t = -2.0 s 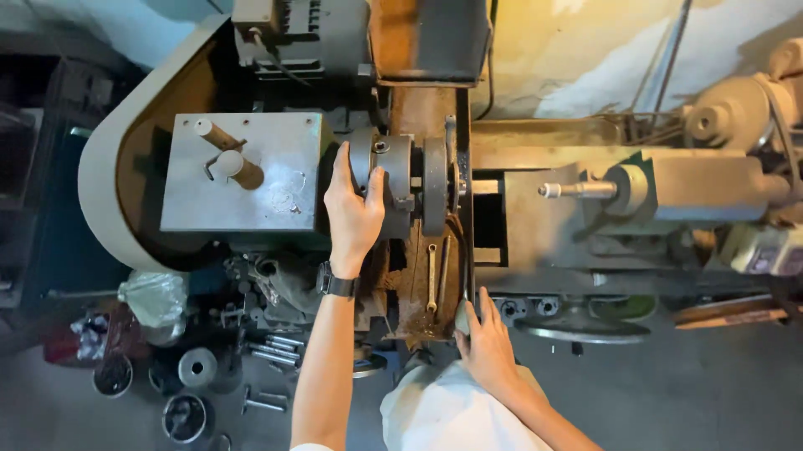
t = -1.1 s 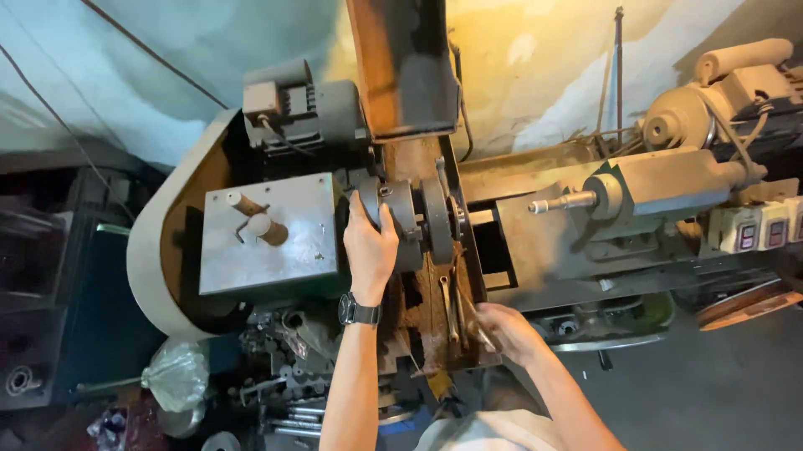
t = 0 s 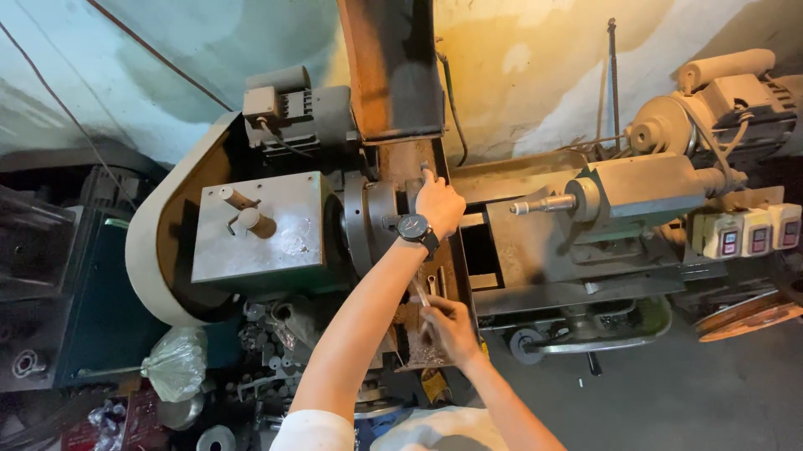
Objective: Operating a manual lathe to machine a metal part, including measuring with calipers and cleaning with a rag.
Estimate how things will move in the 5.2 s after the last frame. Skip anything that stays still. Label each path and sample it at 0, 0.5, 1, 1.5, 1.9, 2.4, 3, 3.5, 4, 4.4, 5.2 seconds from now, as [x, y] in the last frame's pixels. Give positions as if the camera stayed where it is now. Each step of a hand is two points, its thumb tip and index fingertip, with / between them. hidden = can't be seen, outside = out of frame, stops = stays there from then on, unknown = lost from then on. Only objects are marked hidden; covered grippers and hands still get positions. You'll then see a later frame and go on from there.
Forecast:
long metal rod tool with handle: [422, 296] [418, 297] [416, 298] [409, 309] [459, 355] [465, 292] [462, 315] stops
shiny steel pin with bearing cage: hidden hidden hidden hidden hidden hidden hidden [438, 267] [443, 277] [429, 284] [291, 249]
left hand: [448, 216]/[446, 210] [449, 214]/[446, 209] [453, 208]/[448, 205] [456, 206]/[450, 206] [466, 206]/[462, 203] [471, 203]/[466, 197] [464, 201]/[457, 191] [438, 275]/[425, 264] [442, 293]/[430, 278] [427, 293]/[417, 276] [469, 255]/[470, 240]
right hand: [426, 309]/[414, 302] [421, 307]/[410, 297] [418, 307]/[408, 299] [407, 304]/[398, 305] [485, 361]/[468, 368] [473, 320]/[473, 297] [473, 236]/[467, 229] [447, 229]/[440, 218] [460, 274]/[453, 262] [449, 288]/[438, 276] [647, 285]/[644, 284]

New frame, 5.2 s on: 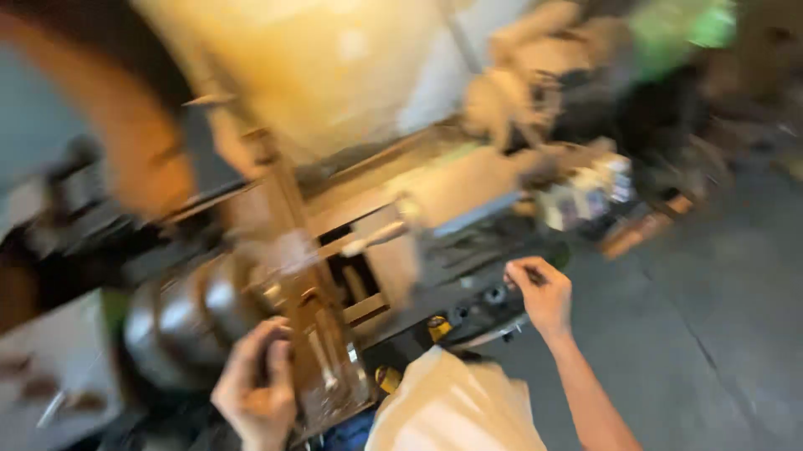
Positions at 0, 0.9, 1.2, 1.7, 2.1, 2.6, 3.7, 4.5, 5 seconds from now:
small flat metal scraper blade: hidden hidden [513, 206] [523, 200] [548, 299] [428, 310] [364, 338] [332, 332] [338, 329]
left hand: [279, 340]/[273, 325] [493, 332]/[487, 314] [484, 333]/[478, 317] [461, 343]/[454, 327] [479, 322]/[478, 306] [417, 314]/[422, 306] [366, 342]/[370, 333] [320, 422]/[329, 410] [308, 421]/[316, 408]
right hand: [511, 268]/[510, 266] [560, 221]/[592, 196] [515, 219]/[517, 220] [534, 207]/[536, 210] [548, 280]/[546, 280] [508, 268]/[523, 263] [397, 339]/[391, 339] [343, 345]/[335, 332] [349, 339]/[348, 329]

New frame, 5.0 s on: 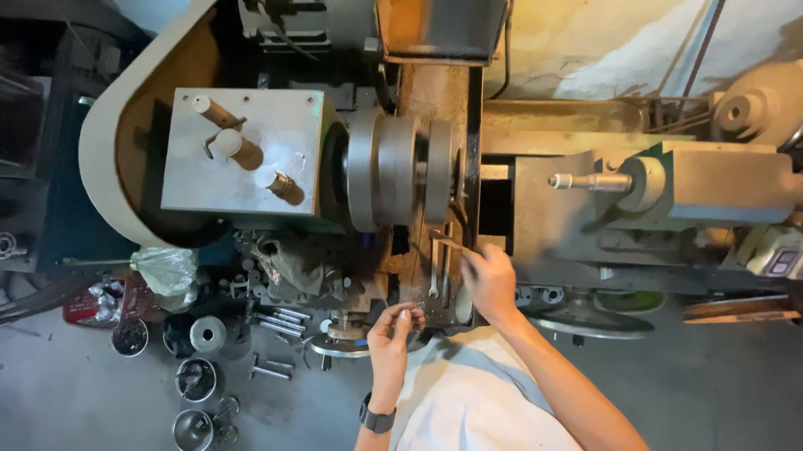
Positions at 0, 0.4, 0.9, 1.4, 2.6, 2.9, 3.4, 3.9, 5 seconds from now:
small flat metal scraper blade: [457, 247] [504, 216] [486, 192] [476, 186] [468, 197] [468, 194] stops
left hand: [406, 313]/[414, 306] [333, 265]/[337, 256] [289, 166]/[255, 158] [316, 156]/[262, 142] [308, 158]/[263, 145] [306, 156]/[264, 145] [312, 150]/[269, 144] [311, 146]/[271, 141] [302, 152]/[266, 136]
right hand: [463, 261]/[466, 251] [520, 227]/[505, 227] [503, 205]/[490, 199] [476, 193]/[470, 180] [475, 204]/[443, 181] [476, 202]/[444, 182] stops

